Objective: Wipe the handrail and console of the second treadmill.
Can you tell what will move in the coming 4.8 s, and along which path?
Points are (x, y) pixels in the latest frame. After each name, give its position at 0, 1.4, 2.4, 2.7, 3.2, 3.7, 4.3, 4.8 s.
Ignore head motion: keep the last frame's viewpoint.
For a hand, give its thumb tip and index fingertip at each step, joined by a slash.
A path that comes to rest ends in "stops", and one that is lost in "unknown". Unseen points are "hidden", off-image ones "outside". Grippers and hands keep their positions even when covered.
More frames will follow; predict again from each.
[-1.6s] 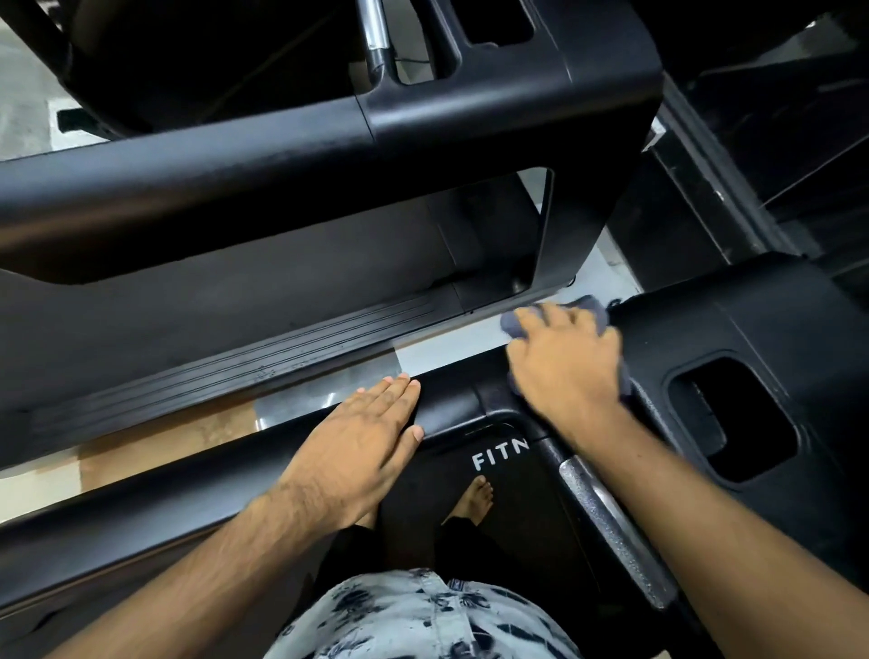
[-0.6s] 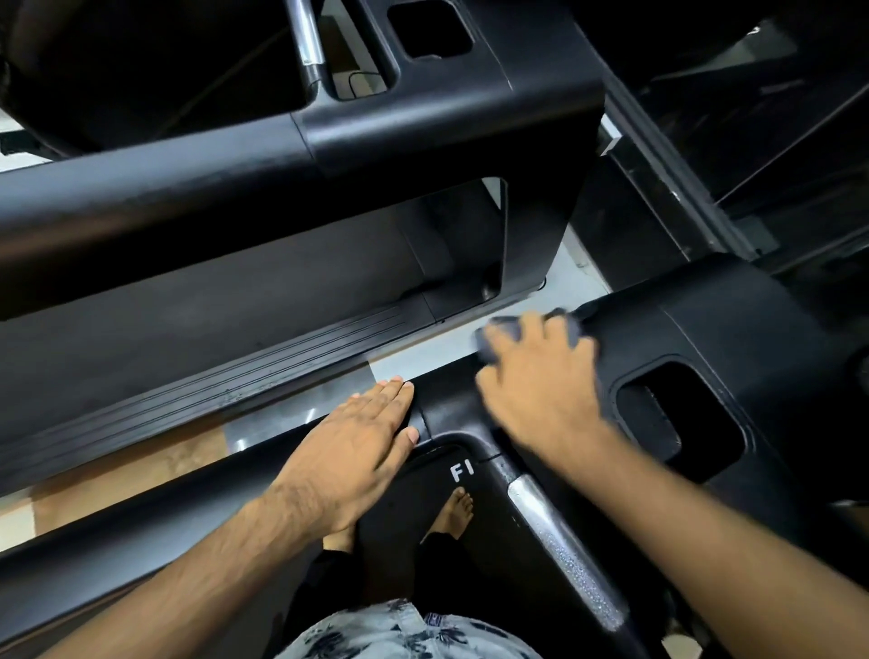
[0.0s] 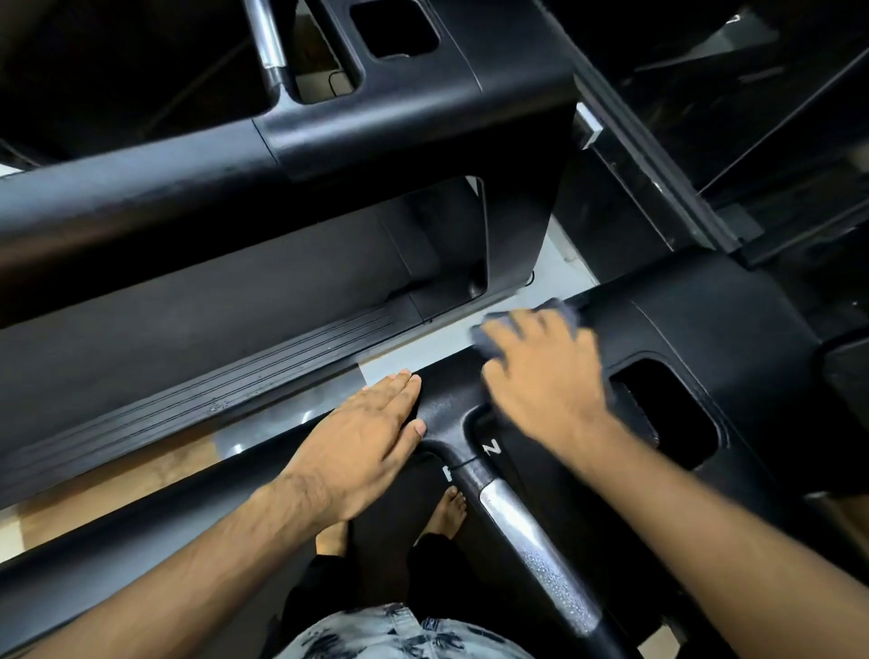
dark blue-gray cloth: (532, 337) (572, 368) (583, 325) (590, 321) (670, 292) (718, 281) (746, 277) (721, 323)
left hand: (424, 417)/(420, 363) (487, 388)/(483, 338) (540, 363)/(533, 316) (549, 360)/(542, 315) (566, 353)/(561, 308) (593, 342)/(594, 299) (618, 331)/(627, 289) (629, 337)/(641, 293)
right hand: (490, 366)/(485, 334) (538, 387)/(529, 341) (590, 321)/(574, 298) (582, 341)/(562, 314) (612, 307)/(619, 274) (684, 277)/(695, 251) (707, 270)/(727, 249) (708, 320)/(746, 292)

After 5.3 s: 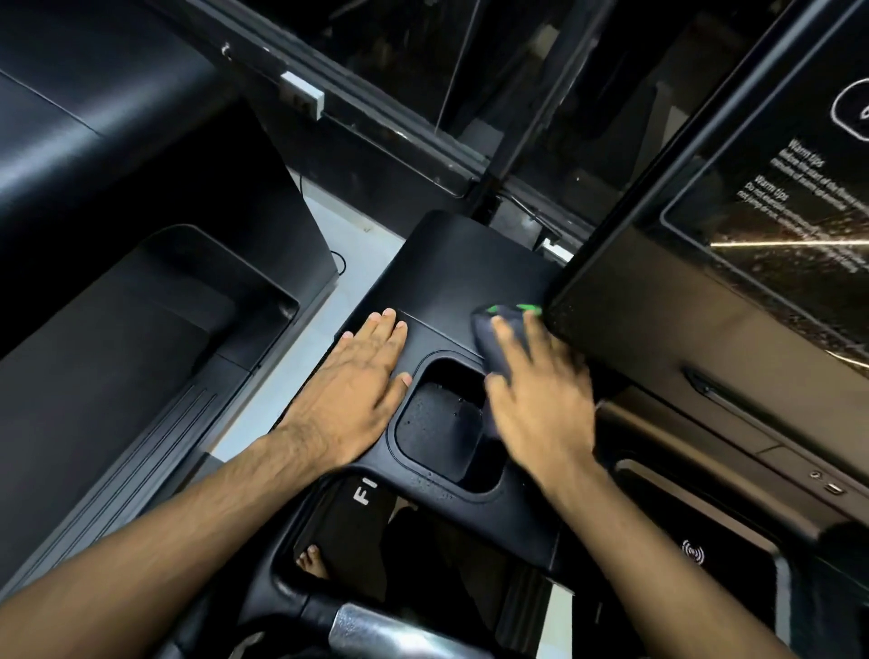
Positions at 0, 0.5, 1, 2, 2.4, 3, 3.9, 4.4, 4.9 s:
dark blue-gray cloth: (513, 347) (465, 277) (540, 364) (491, 509) (448, 483) (437, 454) (446, 449) (512, 401) (442, 388)
left hand: (408, 368)/(403, 313) (413, 351)/(404, 299) (405, 387)/(405, 327) (361, 462)/(360, 399) (328, 483)/(333, 419) (317, 490)/(321, 421) (338, 465)/(340, 402) (341, 460)/(343, 400) (353, 443)/(355, 386)
right hand: (506, 374)/(513, 324) (449, 292)/(442, 248) (499, 401)/(528, 342) (440, 538)/(473, 448) (430, 545)/(402, 462) (402, 487)/(434, 409) (418, 463)/(416, 461) (490, 446)/(489, 432) (464, 427)/(422, 450)

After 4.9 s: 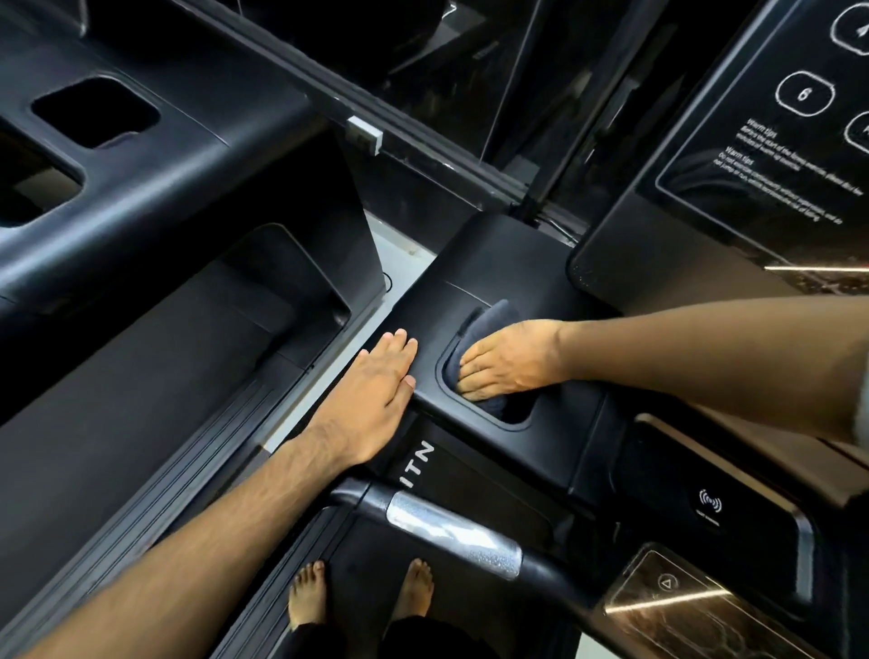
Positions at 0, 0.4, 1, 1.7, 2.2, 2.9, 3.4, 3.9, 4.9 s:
dark blue-gray cloth: (482, 347) (500, 348) (511, 369) (474, 338) (479, 355) (488, 389) (453, 400) (389, 394) (470, 428)
left hand: (409, 373)/(412, 332) (410, 373)/(414, 331) (406, 378)/(415, 336) (401, 379)/(412, 336) (417, 373)/(426, 331) (387, 407)/(400, 358) (328, 462)/(345, 399) (331, 475)/(334, 412) (353, 477)/(347, 414)
right hand: (500, 379)/(463, 400) (520, 400)/(502, 386) (526, 369)/(509, 331) (450, 361)/(458, 351) unknown

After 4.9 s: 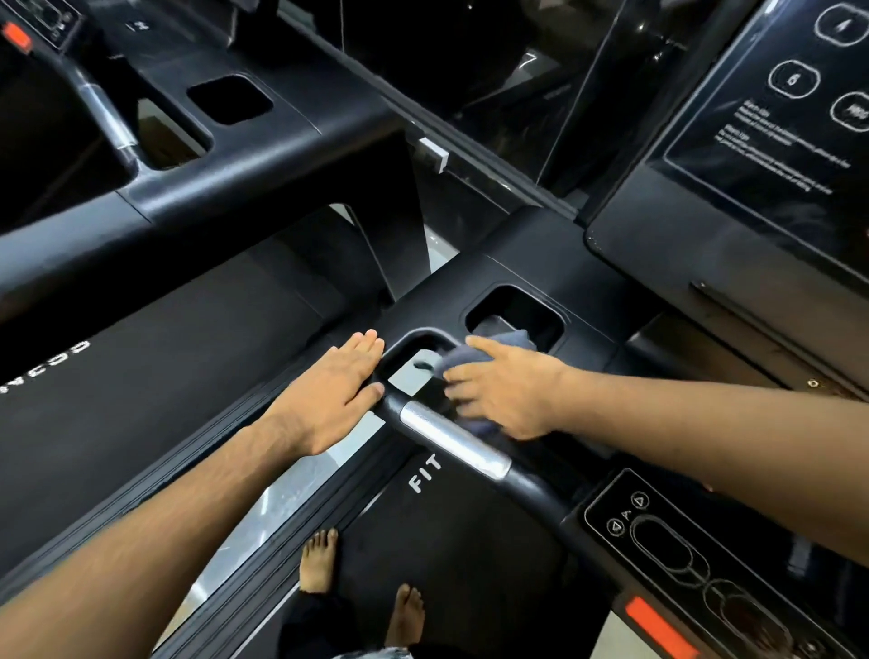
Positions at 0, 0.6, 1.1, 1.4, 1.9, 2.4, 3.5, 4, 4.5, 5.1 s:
dark blue-gray cloth: (482, 367) (500, 391) (510, 395) (447, 340) (403, 393) (456, 419) (541, 495) (467, 448) (450, 434) (436, 406)
left hand: (377, 378)/(379, 332) (381, 385)/(382, 340) (363, 401)/(371, 353) (341, 400)/(356, 356) (323, 409)/(356, 364) (335, 407)/(360, 357) (337, 406)/(363, 355) (328, 408)/(355, 358) (326, 407)/(353, 358) (336, 403)/(363, 355)
right hand: (490, 422)/(464, 409) (518, 446)/(500, 434) (500, 405)/(492, 407) (434, 366)/(436, 334) (349, 386)/(386, 338) (425, 408)/(434, 403) (541, 543)/(484, 490) (465, 509)/(427, 469) (440, 489)/(399, 452) (421, 421)/(419, 388)

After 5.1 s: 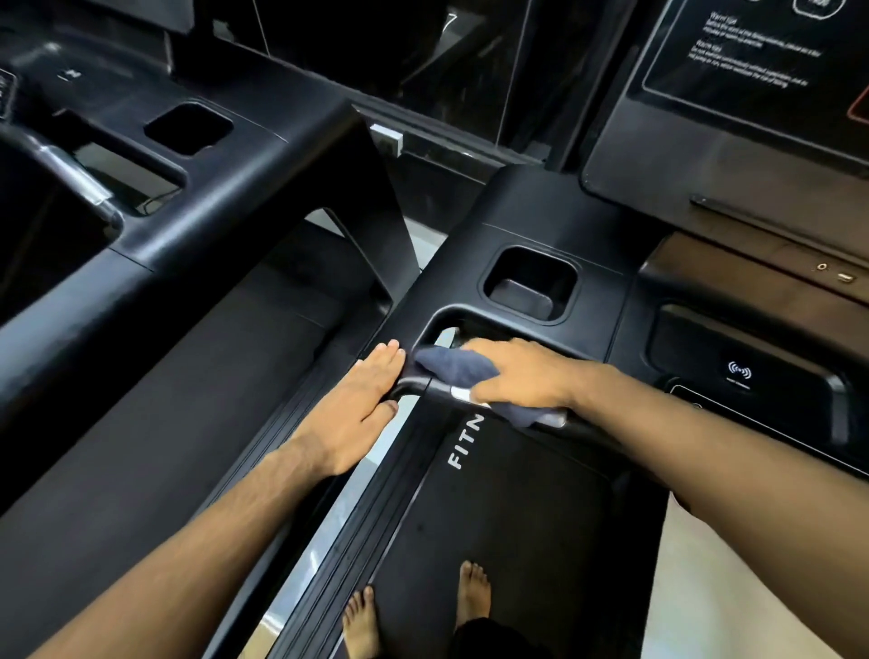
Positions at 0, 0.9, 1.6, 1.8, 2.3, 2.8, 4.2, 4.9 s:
dark blue-gray cloth: (482, 378) (509, 394) (542, 441) (471, 429) (421, 416) (387, 450) (366, 456) (338, 507)
left hand: (388, 398)/(400, 347) (391, 395)/(408, 340) (384, 400)/(412, 351) (384, 400)/(406, 355) (373, 402)/(396, 361) (352, 429)/(378, 384) (331, 471)/(343, 423) (294, 524)/(315, 469)
right hand: (472, 395)/(460, 366) (490, 416)/(485, 365) (551, 433)/(588, 450) (488, 416)/(546, 440) (435, 403)/(484, 413) (387, 470)/(414, 431) (360, 451)/(388, 417) (329, 507)/(358, 470)

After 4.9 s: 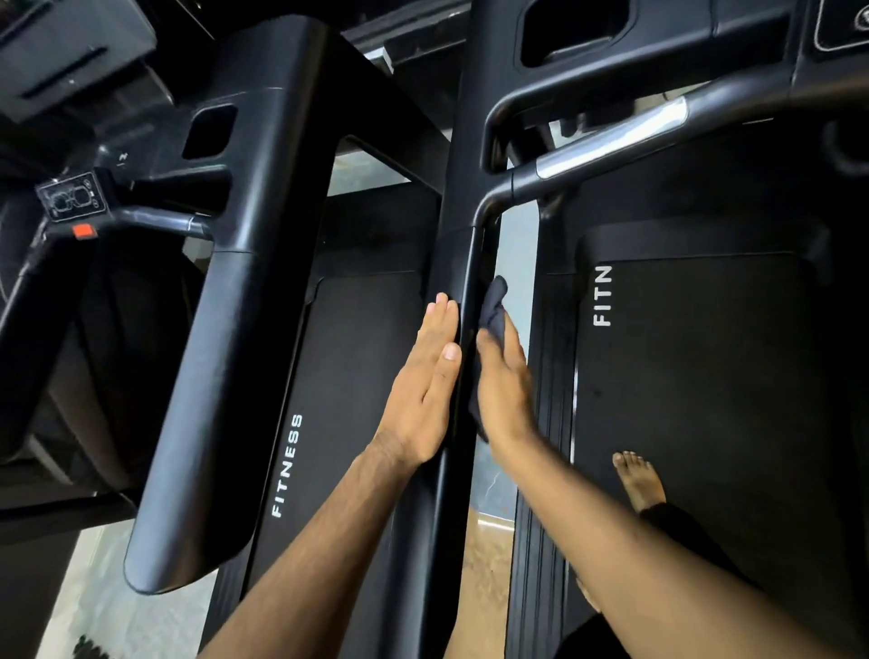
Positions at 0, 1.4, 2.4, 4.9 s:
dark blue-gray cloth: (489, 340) (480, 450) (470, 531) hidden
left hand: (450, 347)/(447, 307) (428, 469)/(424, 417) (415, 566)/(412, 506) (459, 460)/(441, 400)
right hand: (479, 339)/(491, 305) (469, 451)/(485, 406) (458, 546)/(483, 491) unknown

